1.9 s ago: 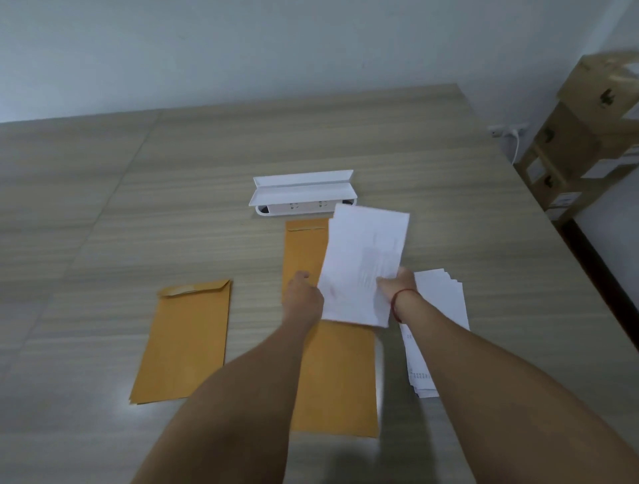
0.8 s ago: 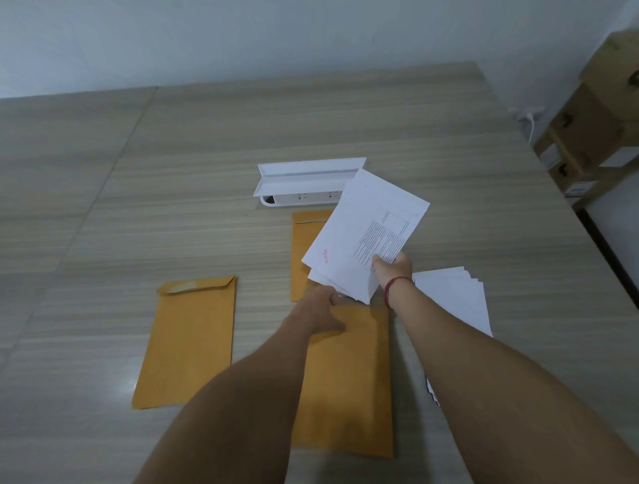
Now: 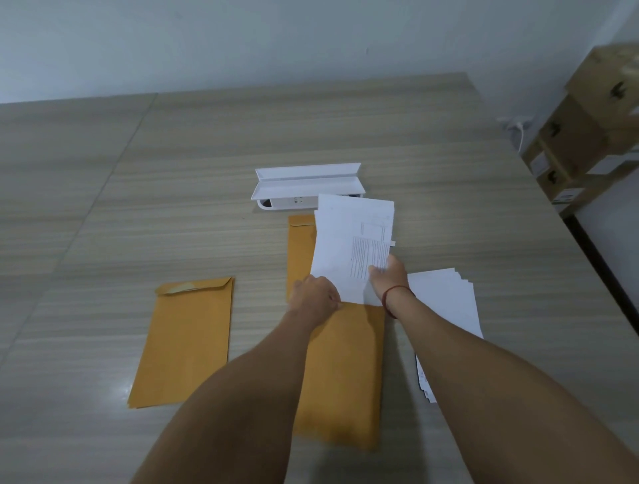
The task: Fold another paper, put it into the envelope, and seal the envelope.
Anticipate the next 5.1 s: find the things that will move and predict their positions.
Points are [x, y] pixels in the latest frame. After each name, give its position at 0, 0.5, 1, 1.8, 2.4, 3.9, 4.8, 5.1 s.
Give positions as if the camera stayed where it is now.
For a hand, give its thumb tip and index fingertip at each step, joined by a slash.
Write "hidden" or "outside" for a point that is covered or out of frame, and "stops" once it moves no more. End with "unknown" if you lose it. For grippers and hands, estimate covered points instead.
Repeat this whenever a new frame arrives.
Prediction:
white printed sheets with red stamp: [352, 250] [342, 255] [335, 262] [339, 271] [344, 277] [355, 295] hidden hidden
manila envelope: [340, 371] [352, 364] [348, 362] [348, 361] [350, 364] [354, 367] [362, 359] [353, 365]
right hand: [376, 267]/[374, 261] [369, 257]/[366, 259] [363, 266]/[364, 265] [368, 264]/[368, 261] [371, 272]/[373, 276] [374, 289]/[365, 291] [358, 304]/[357, 286] [359, 314]/[363, 301]

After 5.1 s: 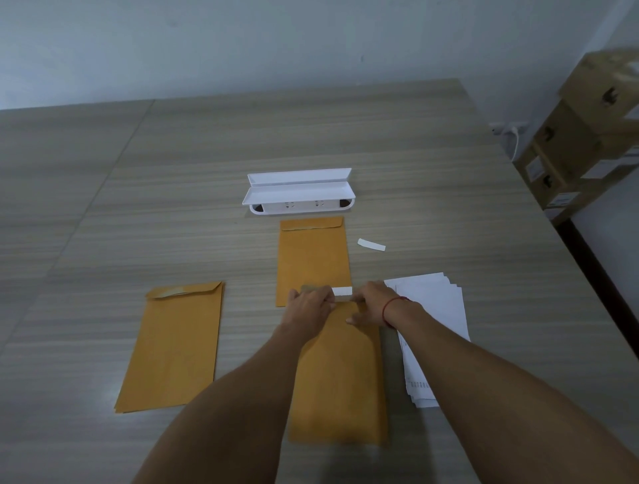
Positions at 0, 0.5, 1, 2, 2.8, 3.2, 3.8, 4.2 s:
manila envelope: [339, 369] [346, 378] [345, 378] [342, 379] [342, 379] [340, 379] [342, 380] [341, 386]
white adhesive backing strip: [340, 291] [336, 298] [334, 299] [381, 248] stops
left hand: [330, 297]/[330, 299] [326, 315]/[320, 300] [326, 318]/[312, 288] [329, 320]/[317, 287] [326, 350]/[332, 325] [326, 354]/[308, 323] [325, 362]/[306, 331] [330, 373]/[280, 354]
right hand: [346, 318]/[352, 305] [353, 310]/[350, 304] [342, 298]/[348, 296] [368, 285]/[364, 283] [359, 354]/[343, 323] [361, 346]/[360, 323] [366, 351]/[365, 330] [362, 362]/[369, 354]

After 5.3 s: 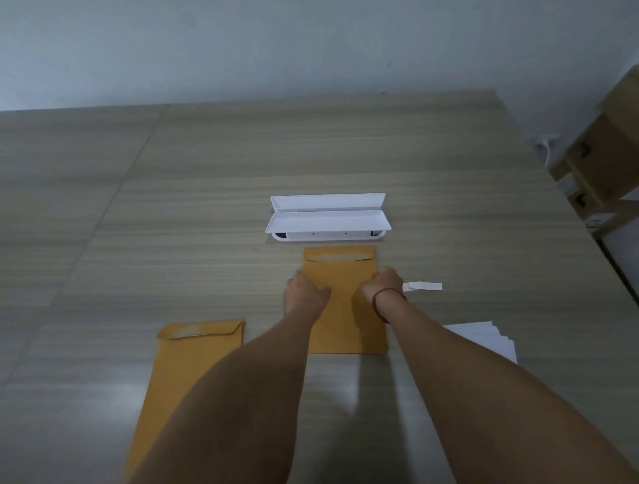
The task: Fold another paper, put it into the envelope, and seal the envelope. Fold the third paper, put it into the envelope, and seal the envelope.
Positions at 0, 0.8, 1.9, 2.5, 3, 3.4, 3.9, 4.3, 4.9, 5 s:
manila envelope: [188, 379] [197, 394] outside outside outside outside stops
white sheets with two printed rows: [489, 343] [489, 343] [489, 343] [489, 343] [489, 343] [489, 343] [458, 379] [456, 374] [454, 368] [451, 365]
left hand: [329, 286]/[302, 280] [165, 398]/[142, 400] [296, 444]/[292, 455] [350, 428]/[329, 376] [354, 409]/[330, 365] [409, 404]/[397, 389] [469, 422]/[440, 402] [469, 426]/[445, 408] [454, 414]/[446, 403] [459, 410]/[443, 396]
right hand: [372, 291]/[372, 285] [206, 389]/[223, 383] [397, 445]/[387, 448] [401, 435]/[386, 373] [393, 414]/[387, 365] [483, 406]/[486, 389] [503, 424]/[535, 417] [502, 423]/[516, 418] [505, 414]/[524, 410] [507, 412]/[521, 403]

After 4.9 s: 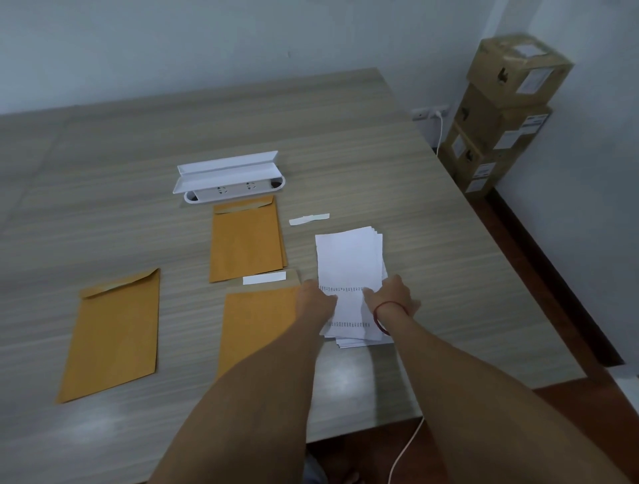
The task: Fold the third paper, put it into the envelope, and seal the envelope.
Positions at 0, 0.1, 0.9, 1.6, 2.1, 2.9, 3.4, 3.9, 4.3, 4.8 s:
manila envelope: [258, 334] [258, 334] [258, 334] [238, 342] [238, 338] [240, 346] [239, 344] [240, 334] [237, 335] [233, 333]
white sheets with two printed rows: [351, 282] [348, 280] [296, 275] [287, 223] [274, 230] [281, 228] [274, 235] [249, 245] stops
left hand: [332, 297]/[329, 294] [333, 292]/[326, 288] [270, 269]/[270, 271] [266, 310]/[256, 288] [268, 314]/[261, 287] [268, 318]/[260, 295] [266, 293]/[263, 287] [262, 280]/[261, 281] stops
right hand: [367, 287]/[384, 285] [367, 284]/[381, 279] [312, 283]/[313, 282] [302, 243]/[302, 239] [287, 250]/[290, 247] [289, 250]/[293, 248] [288, 256]/[290, 254] [275, 258]/[280, 256] [273, 249]/[281, 243] [277, 246]/[280, 246]

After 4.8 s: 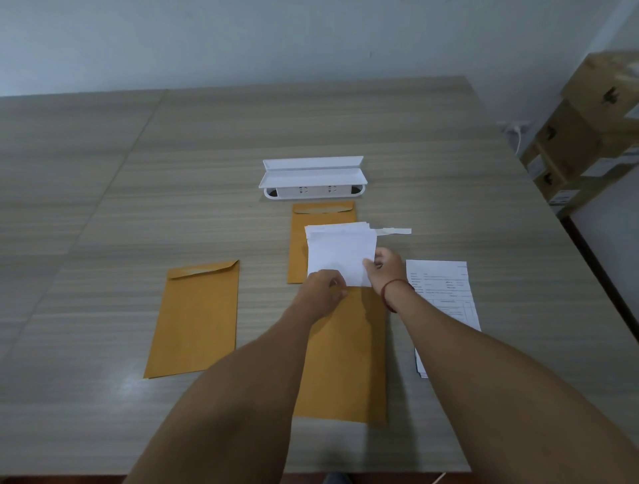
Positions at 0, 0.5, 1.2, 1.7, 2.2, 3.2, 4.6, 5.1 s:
manila envelope: [344, 353] [343, 352] [336, 357] [333, 358] [343, 358] [349, 368] stops
white sheets with two printed rows: [341, 257] [340, 271] [345, 283] [346, 286] hidden hidden hidden hidden
white adhesive backing strip: hidden hidden hidden hidden [345, 279] [342, 292] [386, 252] [386, 252]
left hand: [343, 290]/[342, 290] [339, 290]/[337, 289] [335, 293]/[331, 285] [333, 289]/[330, 286] [339, 289]/[333, 288] [340, 315]/[312, 284] [340, 317]/[309, 291] [342, 316]/[324, 283]
right hand: [366, 258]/[367, 258] [361, 277]/[364, 275] [361, 281]/[358, 278] [365, 282]/[354, 278] [355, 290]/[351, 290] [360, 295]/[364, 288] [394, 269]/[400, 274] [369, 288]/[364, 286]

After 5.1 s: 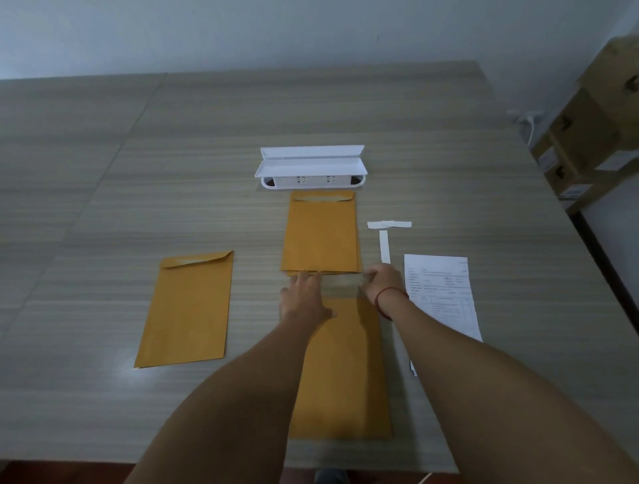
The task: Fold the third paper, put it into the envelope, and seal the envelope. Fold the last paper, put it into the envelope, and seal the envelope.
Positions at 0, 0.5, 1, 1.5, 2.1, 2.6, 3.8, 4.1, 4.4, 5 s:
manila envelope: [341, 365] [342, 367] [342, 365] [339, 364] [340, 364] [340, 366] [321, 229] stops
manila envelope: [188, 308] [188, 308] [188, 308] [188, 308] [188, 308] [188, 308] [188, 308] [188, 308] [188, 308] [204, 313]
left hand: [336, 311]/[319, 277] [326, 328]/[333, 300] [322, 333]/[334, 306] [328, 329]/[311, 304] [329, 333]/[306, 301] [329, 350]/[288, 334] [306, 225]/[294, 222] [285, 230]/[266, 228] [206, 269]/[187, 272] [176, 299]/[147, 301]
right hand: [365, 283]/[360, 281] [362, 313]/[352, 306] [359, 338]/[338, 304] [353, 330]/[354, 303] [363, 343]/[359, 304] [363, 348]/[374, 336] [343, 223]/[342, 217] [323, 231]/[328, 222] [246, 268]/[254, 258] [207, 296]/[228, 288]

